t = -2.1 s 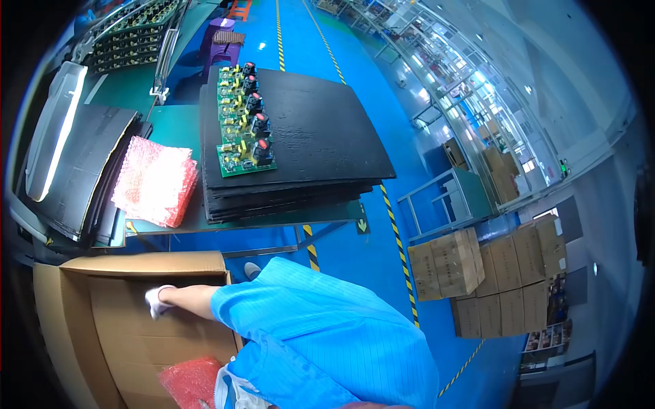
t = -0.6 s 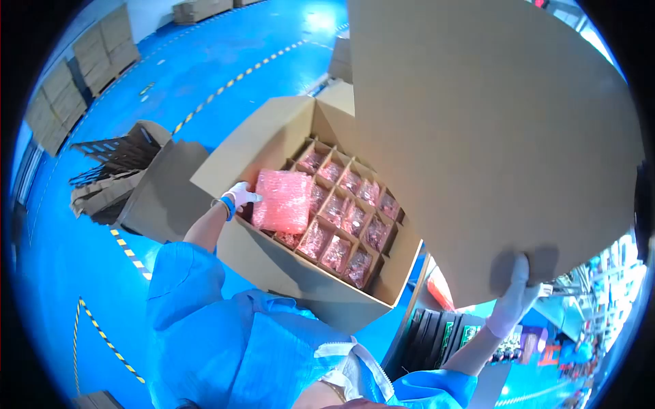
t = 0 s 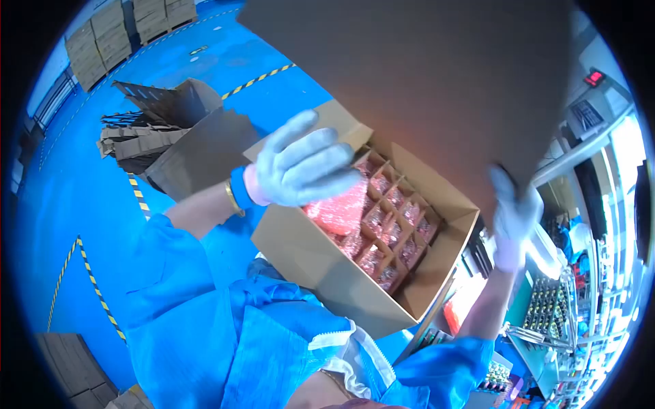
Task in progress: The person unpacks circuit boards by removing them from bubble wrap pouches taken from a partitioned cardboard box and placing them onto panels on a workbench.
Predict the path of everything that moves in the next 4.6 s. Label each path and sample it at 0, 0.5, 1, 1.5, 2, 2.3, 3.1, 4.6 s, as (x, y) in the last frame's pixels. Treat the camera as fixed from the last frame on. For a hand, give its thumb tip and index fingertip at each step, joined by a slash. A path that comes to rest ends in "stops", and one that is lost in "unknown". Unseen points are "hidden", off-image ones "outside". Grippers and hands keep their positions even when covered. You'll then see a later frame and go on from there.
flat cardboard sheet: (430, 82) (279, 140) (227, 170) (238, 142) (218, 145) stops
pink bubble wrap pouch: hidden hidden hidden hidden hidden hidden (376, 257) (462, 352)
left hand: (336, 168)/(353, 160) (241, 56)/(245, 64) (237, 142)/(244, 142) (214, 143)/(220, 140) (215, 139)/(218, 129) (298, 138)/(300, 125) (381, 283)/(384, 283) (476, 327)/(479, 327)
right hand: (499, 177)/(505, 157) (212, 175)/(216, 169) (197, 222)/(195, 219) (251, 182)/(253, 176) (278, 209)/(282, 208) (299, 253)/(302, 252) (379, 349)/(377, 346) (444, 373)/(440, 376)

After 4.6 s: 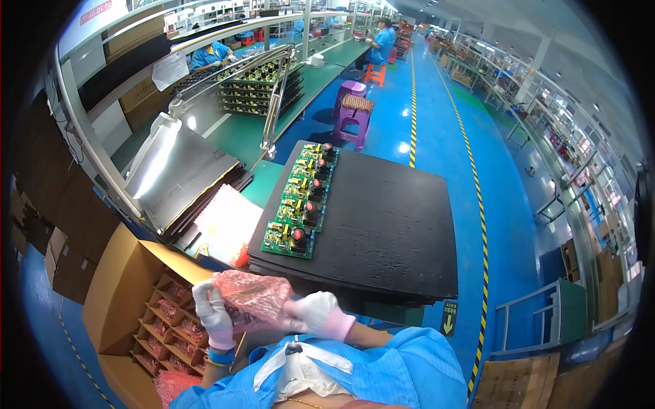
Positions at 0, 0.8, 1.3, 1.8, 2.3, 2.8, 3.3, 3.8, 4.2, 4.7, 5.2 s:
green circuit board: (253, 294) (293, 300) (360, 252) (395, 207) (386, 199) (351, 162) stops
pink bubble wrap pouch: (251, 299) (306, 294) (333, 260) (253, 236) (231, 278) (191, 314) (238, 332) (227, 329) (221, 327) stops
green circuit board: hidden hidden hidden hidden hidden hidden hidden hidden hidden (196, 301) (227, 309)
pink bubble wrap pouch: hidden hidden hidden hidden hidden hidden (193, 306) (193, 306) (208, 308) (200, 303) (230, 302)
left hand: (216, 288)/(215, 285) (270, 309)/(264, 281) (262, 271)/(268, 264) (212, 263)/(203, 247) (188, 276)/(192, 260) (156, 319)/(159, 305) (212, 334)/(209, 331) (198, 322)/(192, 319) (207, 308)/(205, 306) (165, 327)/(167, 303) (194, 293)/(206, 285)
right hand: (281, 321)/(292, 310) (307, 317)/(297, 301) (385, 265)/(375, 253) (407, 200)/(408, 201) (392, 194)/(394, 191) (358, 157)/(361, 150) (224, 326)/(213, 316) (237, 335)/(240, 335) (218, 349)/(214, 344) (203, 288)/(199, 297) (250, 293)/(249, 281)

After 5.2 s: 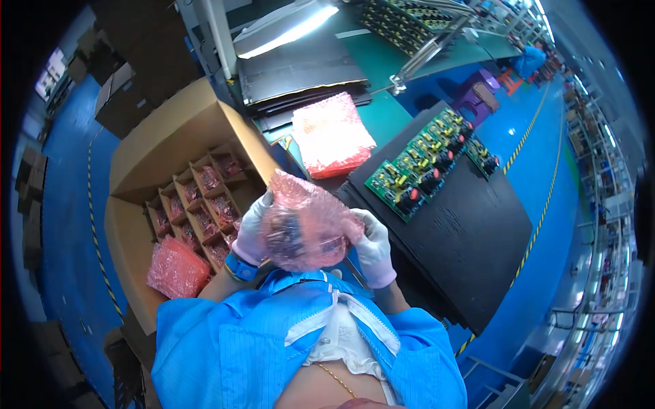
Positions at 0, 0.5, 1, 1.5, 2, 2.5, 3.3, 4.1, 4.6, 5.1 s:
green circuit board: (302, 230) (365, 229) (421, 242) (459, 232) (464, 211) (463, 168) (472, 174) stops
pink bubble wrap pouch: (307, 223) (373, 231) (446, 246) (388, 176) (289, 160) (246, 224) (273, 243) stops
green circuit board: hidden hidden hidden hidden hidden hidden hidden (227, 182) (261, 224) (270, 234)
pink bubble wrap pouch: (230, 167) (230, 167) hidden hidden hidden hidden (227, 166) (242, 187) (272, 222) (277, 224)
left hand: (270, 191)/(288, 189) (330, 196)/(337, 209) (406, 234)/(405, 221) (326, 194)/(327, 155) (224, 184)/(231, 165) (214, 203)/(219, 204) (225, 177)/(224, 171) (223, 187)/(224, 174) (241, 206)/(247, 207) (236, 209)/(247, 212)
right hand: (341, 228)/(340, 211) (392, 265)/(398, 240) (449, 271)/(458, 255) (499, 253)/(495, 243) (481, 218)/(484, 213) (441, 171)/(451, 156) (247, 229)/(249, 225) (255, 188)/(256, 182) (284, 224)/(282, 201) (324, 235)/(334, 230)

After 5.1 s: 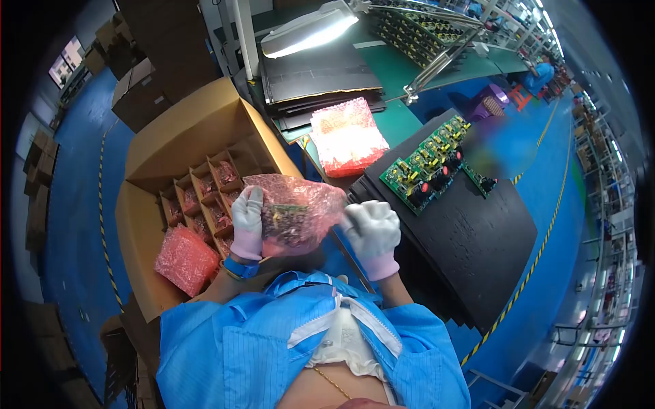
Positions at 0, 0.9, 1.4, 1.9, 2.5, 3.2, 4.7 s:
green circuit board: (290, 215) (292, 216) (300, 176) (363, 209) (466, 211) (469, 188) (470, 194)
pink bubble wrap pouch: (294, 213) (287, 211) (271, 182) (276, 222) (277, 219) (285, 219) (250, 211)
pink bubble wrap pouch: (225, 173) (225, 173) (225, 173) (225, 173) (225, 173) (225, 173) (239, 173)
left hand: (260, 189)/(269, 194) (260, 188)/(265, 184) (232, 189)/(236, 190) (250, 214)/(248, 210) (284, 241)/(288, 225) (278, 219)/(276, 210) (238, 185)/(238, 179)
right hand: (341, 219)/(351, 215) (303, 229)/(297, 207) (308, 189)/(304, 181) (377, 204)/(377, 192) (484, 213)/(483, 209) (480, 195)/(487, 184) (278, 182)/(275, 180)

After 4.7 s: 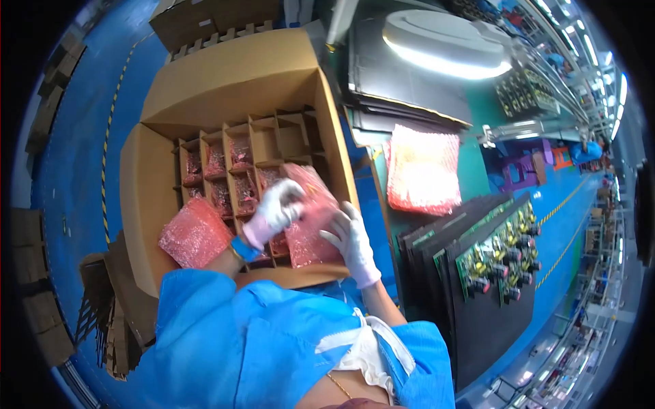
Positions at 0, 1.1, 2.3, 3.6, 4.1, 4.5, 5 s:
green circuit board: (310, 199) (370, 282) (479, 334) (495, 302) stops
pink bubble wrap pouch: (310, 197) (385, 285) (458, 299) (315, 232) (312, 224) stops
green circuit board: hidden hidden hidden hidden hidden (270, 179) (356, 275)
pink bubble wrap pouch: (269, 179) (269, 179) (269, 179) (269, 179) (270, 180) (270, 177) (365, 287)
left hand: (302, 209)/(303, 197) (357, 253)/(359, 250) (424, 276)/(434, 273) (287, 208)/(286, 204) (277, 189)/(280, 185) (269, 177)/(270, 169) (345, 256)/(349, 236)
right hand: (354, 222)/(345, 208) (394, 315)/(401, 301) (495, 345)/(493, 335) (314, 254)/(313, 243) (306, 261)/(306, 252) (314, 240)/(324, 216) (410, 296)/(375, 262)

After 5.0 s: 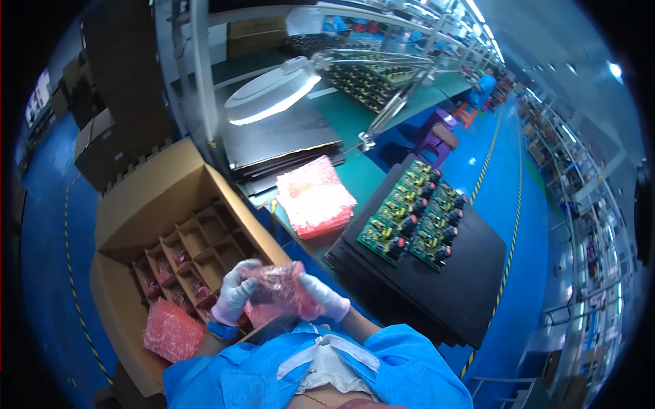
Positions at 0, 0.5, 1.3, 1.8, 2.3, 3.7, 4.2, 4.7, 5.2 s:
green circuit board: (274, 289) (299, 291) (368, 301) (423, 304) (423, 278) (421, 272) stops
pink bubble wrap pouch: (278, 291) (313, 301) (387, 307) (367, 257) (286, 271) (254, 291) (254, 288) (243, 276) hidden
green circuit board: hidden hidden hidden hidden hidden hidden (215, 295) (279, 289) (302, 291)
pink bubble wrap pouch: hidden hidden hidden hidden hidden (235, 304) (223, 301) (284, 295) (300, 298)
left hand: (252, 274)/(253, 263) (274, 266)/(284, 270) (349, 310)/(345, 280) (306, 252)/(310, 248) (242, 257)/(254, 246) (242, 313)/(241, 311) (219, 306)/(210, 297) (258, 290)/(256, 276) (278, 275)/(287, 271)
right hand: (304, 275)/(275, 269) (344, 290)/(343, 285) (380, 324)/(371, 305) (440, 306)/(433, 297) (444, 278)/(450, 270) (264, 298)/(260, 291) (257, 289)/(253, 282) (306, 272)/(284, 272) (331, 293)/(338, 288)

